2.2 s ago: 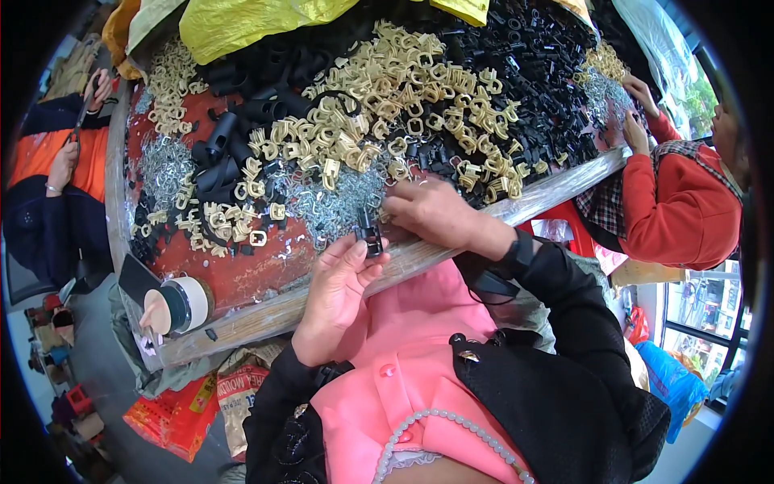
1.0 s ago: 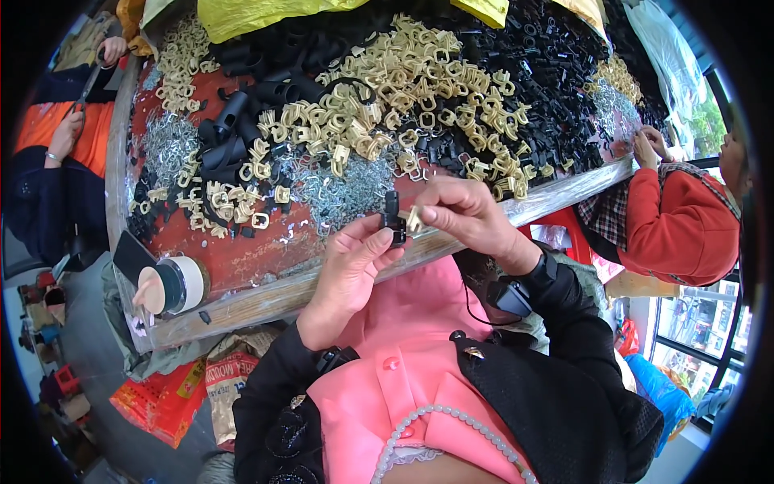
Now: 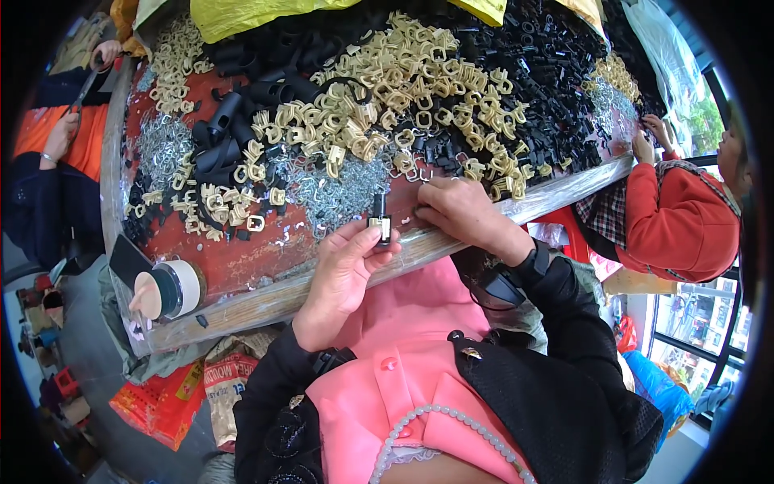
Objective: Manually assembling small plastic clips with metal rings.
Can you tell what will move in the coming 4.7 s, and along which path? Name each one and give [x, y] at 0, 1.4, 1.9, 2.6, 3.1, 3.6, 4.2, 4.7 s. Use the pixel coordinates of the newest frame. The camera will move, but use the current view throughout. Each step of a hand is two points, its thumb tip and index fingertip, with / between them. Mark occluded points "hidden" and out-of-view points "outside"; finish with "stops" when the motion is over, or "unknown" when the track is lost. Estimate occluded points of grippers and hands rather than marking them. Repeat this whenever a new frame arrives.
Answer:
black plastic inner body: [380, 218] [407, 225] [394, 221] [365, 198] [376, 242] hidden hidden hidden
beige plastic clip: [380, 229] hidden [386, 231] [347, 208] [375, 238] hidden hidden hidden
black tubular shell with strap: hidden hidden hidden [426, 178] [417, 239] [400, 241] [415, 264] [414, 252]
left hand: [370, 230]/[381, 223] [394, 237]/[411, 231] [381, 233]/[392, 222] [342, 212]/[348, 189] [378, 246]/[379, 225] [383, 237]/[385, 221] [400, 266]/[385, 216] [400, 263]/[387, 210]
right hand: [425, 209]/[429, 195] [402, 263]/[405, 232] [436, 7]/outside [432, 200]/[406, 151] [420, 256]/[396, 223] [397, 263]/[385, 217] [432, 318]/[368, 247] [440, 273]/[378, 209]

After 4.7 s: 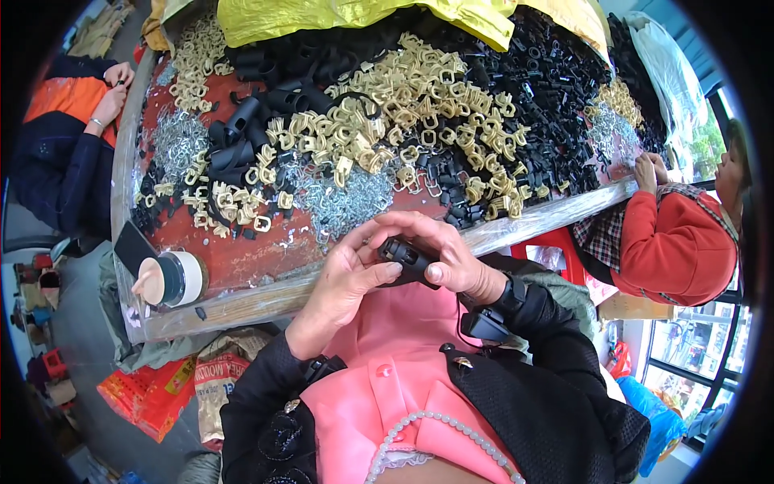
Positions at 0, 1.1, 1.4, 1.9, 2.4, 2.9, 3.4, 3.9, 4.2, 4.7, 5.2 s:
black plastic inner body: hidden hidden hidden hidden hidden hidden [472, 64] [403, 157] [345, 231] [368, 229] [399, 242]
left hand: [397, 270]/[388, 221] [383, 241]/[381, 211] [387, 240]/[380, 211] [411, 252]/[406, 218] [425, 248]/[422, 219] [449, 122]/[446, 100] [487, 91]/[487, 85] [401, 156]/[402, 163] [354, 241]/[358, 229] [364, 237]/[374, 221] [385, 248]/[400, 237]
right hand: [433, 279]/[379, 218] [556, 320]/[550, 306] [550, 298]/[552, 285] [530, 116]/[536, 107] [528, 108]/[531, 101] [517, 118]/[518, 107] [512, 127]/[514, 111] [457, 188]/[454, 181] [400, 233]/[397, 224] [402, 230]/[400, 222] [406, 255]/[408, 249]

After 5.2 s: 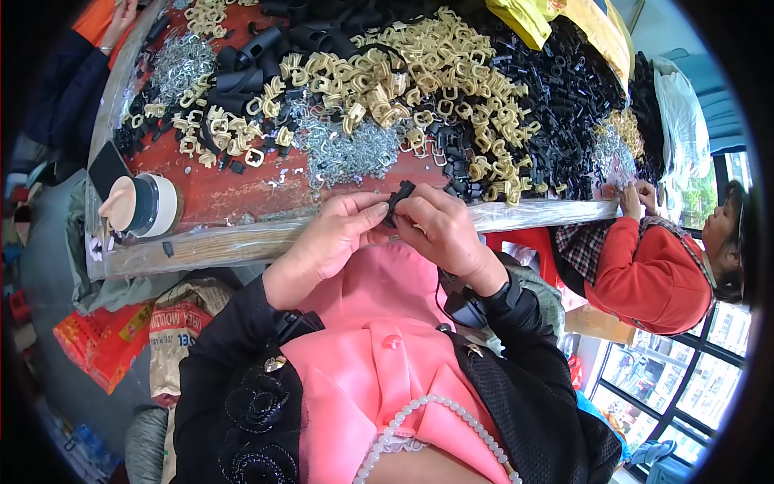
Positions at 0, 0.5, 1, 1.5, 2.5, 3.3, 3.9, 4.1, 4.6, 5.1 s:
right hand: [402, 217]/[406, 210] [402, 224]/[405, 218] [409, 222]/[405, 206] [410, 248]/[397, 218] [397, 245]/[396, 209] [400, 245]/[399, 210] [451, 159]/[453, 149] [453, 154]/[458, 148] [434, 164]/[439, 158] [443, 159]/[447, 154]

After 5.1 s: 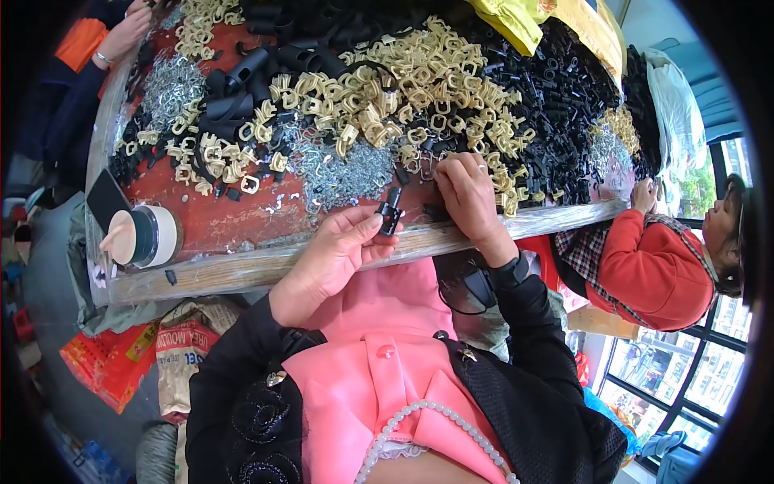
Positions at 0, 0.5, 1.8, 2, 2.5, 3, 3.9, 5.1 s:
black plastic inner body: [389, 212] [400, 185] [392, 204] [389, 201] [404, 215] [404, 219] [390, 203] [399, 207]
metal wire ring: hidden [415, 197] [407, 212] [415, 211] hidden hidden hidden hidden
beige plastic clip: hidden hidden hidden hidden hidden hidden [437, 172] [417, 214]
left hand: [377, 216]/[390, 212] [388, 196]/[401, 184] [374, 215]/[389, 200] [376, 213]/[389, 199] [386, 223]/[401, 216] [391, 227]/[402, 220] [379, 214]/[391, 208] [385, 216]/[398, 206]
right hand: [439, 174]/[443, 170] [416, 205]/[420, 198] [416, 216]/[417, 216] [424, 214]/[425, 215] [420, 232]/[424, 226] [421, 239]/[423, 228] [438, 174]/[440, 170] [428, 204]/[424, 198]

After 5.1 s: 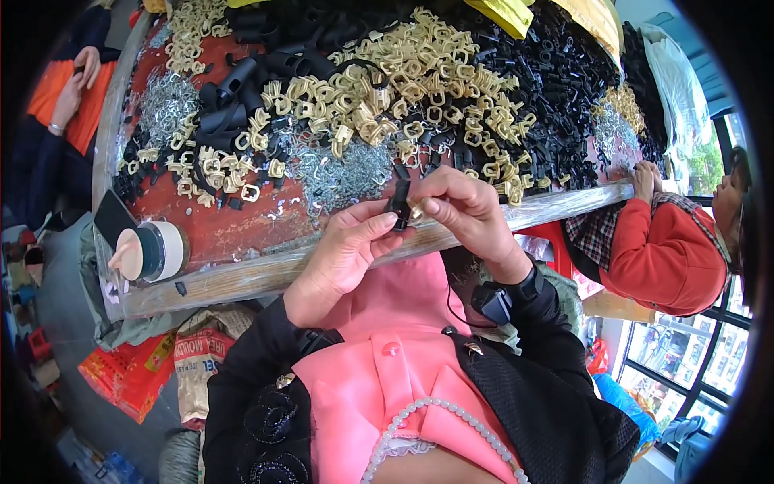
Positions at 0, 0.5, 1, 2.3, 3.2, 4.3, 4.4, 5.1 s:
black plastic inner body: [399, 204] [401, 219] [391, 213] [397, 205] [407, 223] [403, 218] [393, 216] [354, 201]
beige plastic clip: [416, 211] [405, 222] [390, 221] [397, 214] [402, 224] [396, 220] [388, 218] [350, 210]
left hand: [385, 215]/[398, 204] [387, 220]/[401, 214] [378, 219]/[391, 218] [386, 216]/[397, 205] [398, 231]/[410, 219] [387, 217]/[402, 221] [378, 216]/[395, 220] [340, 210]/[350, 195]
right hand: [426, 200]/[422, 193] [407, 222]/[406, 202] [449, 179]/[450, 161] [417, 221]/[410, 204] [408, 222]/[413, 194] [402, 238]/[403, 213] [403, 225]/[403, 204] [322, 69]/[329, 54]

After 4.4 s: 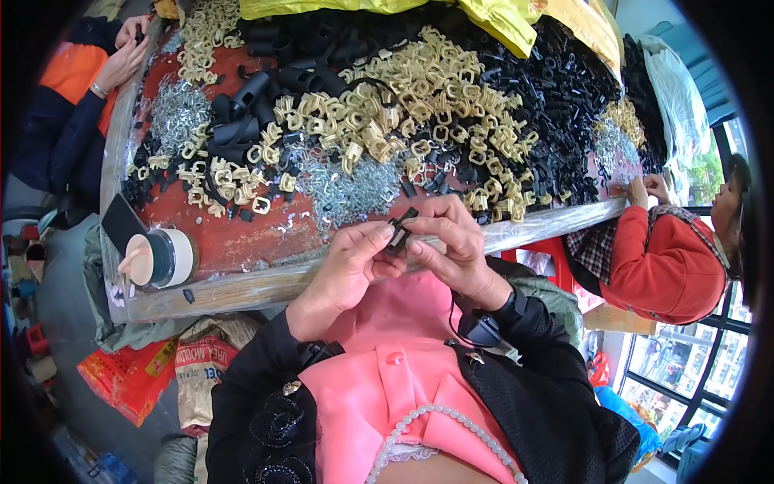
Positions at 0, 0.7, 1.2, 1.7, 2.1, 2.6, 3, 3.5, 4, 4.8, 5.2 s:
black plastic inner body: [400, 232] [362, 216] [351, 191] [351, 216] hidden hidden hidden hidden hidden hidden hidden
beige plastic clip: [395, 234] [358, 225] [334, 201] [351, 216] hidden hidden hidden hidden hidden hidden hidden
black tubular shell: hidden [325, 70] [403, 170] [393, 214] [385, 227] [396, 239] [402, 235] [489, 245] hidden hidden hidden
black plastic inner body: hidden hidden hidden hidden hidden hidden hidden hidden hidden [415, 214] [365, 215]
small black plastic tab: hidden hidden hidden hidden hidden hidden hidden hidden hidden [434, 218] [390, 228]
left hand: [386, 232]/[402, 235] [349, 225]/[358, 211] [325, 204]/[334, 183] [353, 217]/[355, 201] [356, 217]/[361, 207] [373, 235]/[363, 197] [387, 245]/[371, 196] [417, 246]/[409, 205] [446, 239]/[440, 203] [408, 214]/[417, 205] [360, 220]/[369, 203]
right hand: [410, 241]/[410, 220] [331, 86]/[338, 71] [403, 140]/[379, 146] [398, 179]/[376, 184] [396, 196]/[371, 190] [411, 269]/[356, 203] [421, 258]/[379, 197] [504, 255]/[478, 231] [569, 252]/[574, 238] [446, 232]/[444, 224] [440, 183]/[440, 177]

